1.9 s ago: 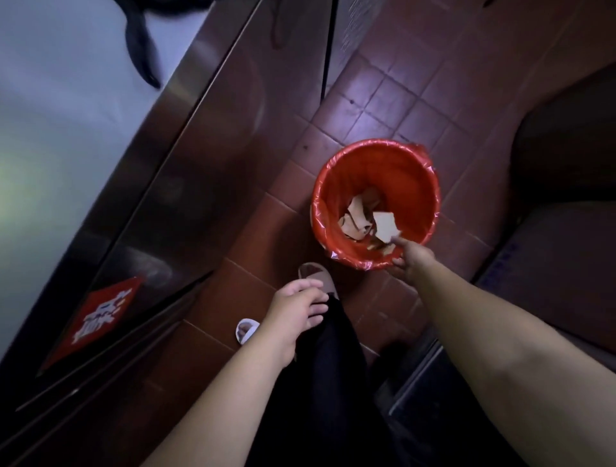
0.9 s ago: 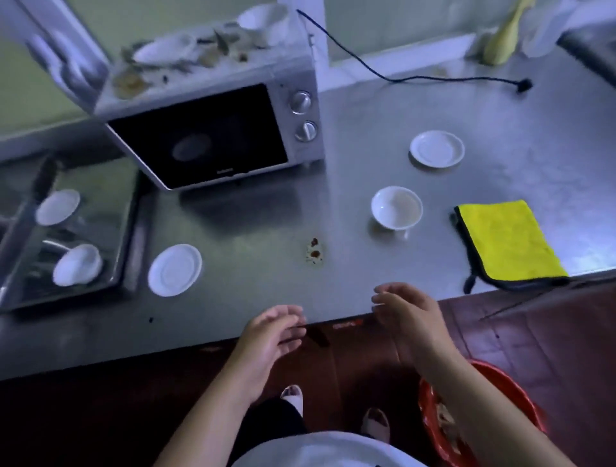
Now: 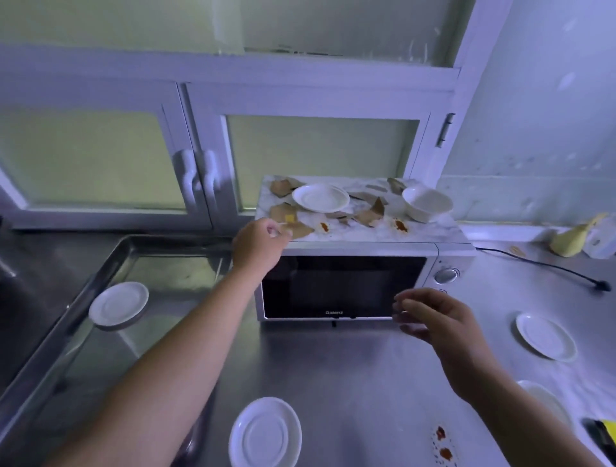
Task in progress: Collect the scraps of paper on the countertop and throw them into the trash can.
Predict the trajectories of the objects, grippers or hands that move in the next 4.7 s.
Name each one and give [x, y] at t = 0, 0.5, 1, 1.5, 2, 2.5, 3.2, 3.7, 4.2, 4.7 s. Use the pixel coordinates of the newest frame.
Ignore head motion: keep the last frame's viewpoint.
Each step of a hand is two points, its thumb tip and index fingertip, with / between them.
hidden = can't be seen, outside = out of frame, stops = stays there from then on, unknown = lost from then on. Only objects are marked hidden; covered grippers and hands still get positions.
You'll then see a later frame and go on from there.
bunch of brown paper scraps: [322, 214] [296, 232] [353, 282] [390, 298] [439, 323] [415, 328] [372, 319] [426, 307] [371, 291] [394, 294]
left hand: [289, 229]/[282, 232] [290, 233]/[288, 228] [357, 280]/[363, 265] [285, 222]/[277, 213] [290, 221]/[282, 214] [279, 221]/[285, 221] [307, 233]/[309, 228] [293, 224]/[291, 219] [368, 264]/[381, 239] [379, 245]/[385, 235]
right hand: [406, 305]/[396, 302] [433, 285]/[424, 283] [368, 286]/[368, 268] [416, 298]/[411, 295] [455, 326]/[444, 322] [421, 337]/[415, 325] [383, 330]/[384, 297] [443, 307]/[447, 296] [399, 287]/[405, 283] [422, 293]/[429, 269]

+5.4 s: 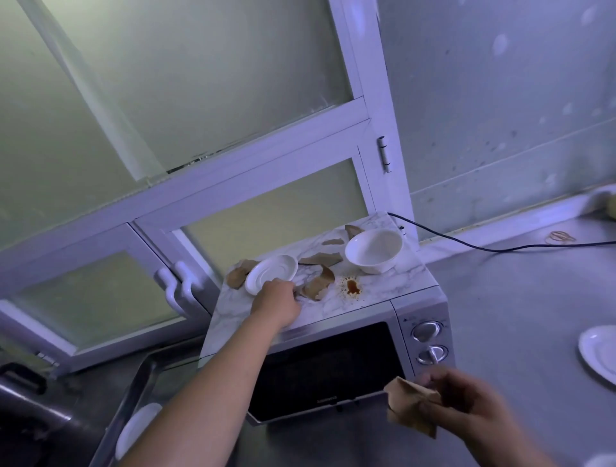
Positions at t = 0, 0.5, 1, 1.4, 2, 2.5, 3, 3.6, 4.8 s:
bunch of brown paper scraps: [411, 405] [416, 408] [458, 426] [467, 429] [338, 388] [287, 419] [253, 428] [220, 410] [310, 378]
left hand: [293, 298]/[294, 299] [281, 277]/[284, 283] [319, 296]/[317, 281] [316, 291]/[315, 284] [327, 396]/[315, 369] [260, 437]/[258, 416] [233, 430]/[233, 408] [231, 279]/[233, 275] [235, 280]/[225, 281]
right hand: [429, 430]/[415, 391] [414, 426]/[420, 398] [457, 443]/[464, 421] [477, 454]/[481, 440] [353, 411]/[360, 410] [302, 431]/[295, 389] [267, 439]/[252, 391] [193, 439]/[258, 373] [320, 388]/[311, 360]

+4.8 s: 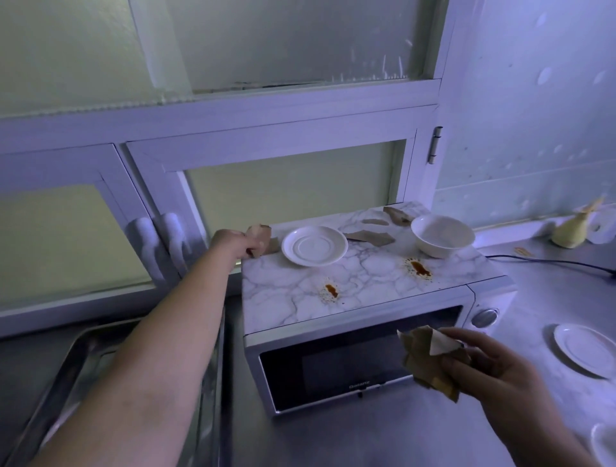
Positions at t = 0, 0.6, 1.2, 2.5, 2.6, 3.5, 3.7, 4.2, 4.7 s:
bunch of brown paper scraps: [432, 359] [423, 360] [496, 379] [547, 318] [549, 321] [562, 324] [562, 314] [573, 317] [603, 321]
left hand: [265, 246]/[251, 245] [252, 273]/[242, 238] [462, 391]/[478, 361] [376, 244]/[374, 233] [370, 242]/[378, 236] [383, 234]/[379, 220] [395, 216]/[388, 194] [395, 227]/[398, 220] [392, 198]/[387, 196]
right hand: [443, 370]/[438, 339] [435, 370]/[427, 336] [513, 390]/[514, 383] [563, 337]/[558, 313] [564, 340]/[561, 316] [576, 343]/[572, 319] [573, 333]/[572, 311] [584, 333]/[581, 314] [614, 337]/[612, 313]

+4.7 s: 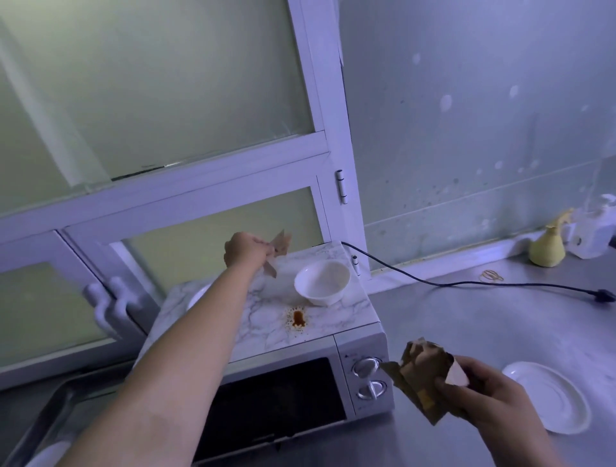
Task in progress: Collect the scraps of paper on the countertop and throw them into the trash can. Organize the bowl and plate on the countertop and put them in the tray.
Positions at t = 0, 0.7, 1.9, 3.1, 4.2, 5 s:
bunch of brown paper scraps: [425, 377] outside hidden outside hidden hidden
left hand: [274, 250]/[268, 249] outside unknown
right hand: [439, 395]/[429, 369] outside unknown

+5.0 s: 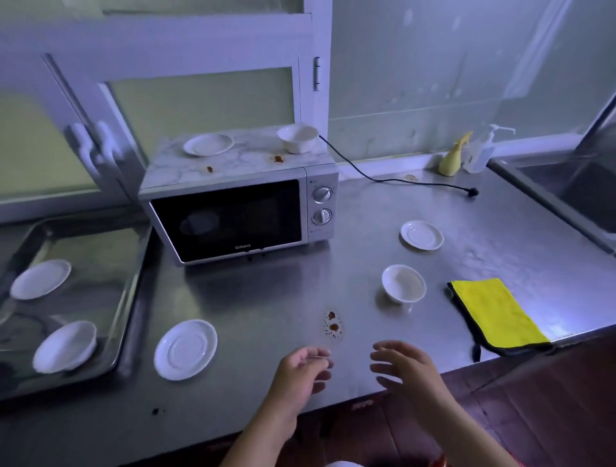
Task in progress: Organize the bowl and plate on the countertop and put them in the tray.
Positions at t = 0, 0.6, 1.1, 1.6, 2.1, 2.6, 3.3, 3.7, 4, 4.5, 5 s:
white bowl-shaped cup: [403, 285] [403, 285] [403, 285] [403, 285] [383, 283] [329, 282] [148, 414] [43, 445] [7, 400] [58, 340] [54, 344]
left hand: [323, 364]/[330, 360] [330, 333]/[336, 329] [364, 321]/[367, 317] [352, 316]/[356, 313] [315, 339]/[319, 334] [282, 385]/[285, 377] [113, 440]/[113, 423] outside outside [18, 357]/[28, 339] [22, 351]/[41, 333]
right hand: [378, 355]/[373, 351] [418, 282]/[417, 283] [457, 305]/[480, 293] [451, 289]/[467, 285] [403, 294]/[399, 286] [351, 286]/[343, 278] [182, 388]/[162, 387] [83, 400]/[50, 410] [52, 366]/[36, 367] [86, 326]/[86, 323] [82, 350]/[73, 331]

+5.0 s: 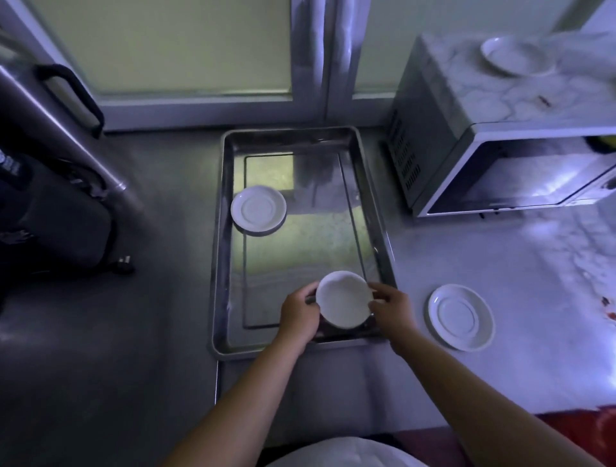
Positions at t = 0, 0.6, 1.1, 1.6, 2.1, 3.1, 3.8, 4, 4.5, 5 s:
white bowl-shaped cup: [344, 299] [344, 301] [345, 297] [346, 289] [345, 288] [344, 275] stops
small white saucer: [259, 209] [259, 209] [259, 209] [259, 208] [276, 277] [281, 292] [281, 292] hidden hidden hidden
wide white saucer: [460, 317] [460, 317] [460, 317] [460, 317] [460, 317] [458, 316] [354, 268] [271, 284] [270, 292] [266, 293]
left hand: [318, 303]/[329, 285] [322, 313]/[321, 290] [322, 306]/[323, 288] [270, 249]/[262, 231] [277, 317]/[280, 303] [331, 345]/[345, 336] [288, 348]/[293, 337] [259, 369]/[269, 355] [233, 409]/[238, 390] [277, 347]/[283, 340]
right hand: [374, 310]/[362, 288] [373, 305]/[362, 285] [372, 300]/[366, 283] [379, 307]/[377, 296] [359, 305]/[376, 292] [425, 309]/[475, 287] [339, 304]/[346, 222] [268, 321]/[252, 249] [263, 329]/[244, 270] [317, 312]/[317, 300]

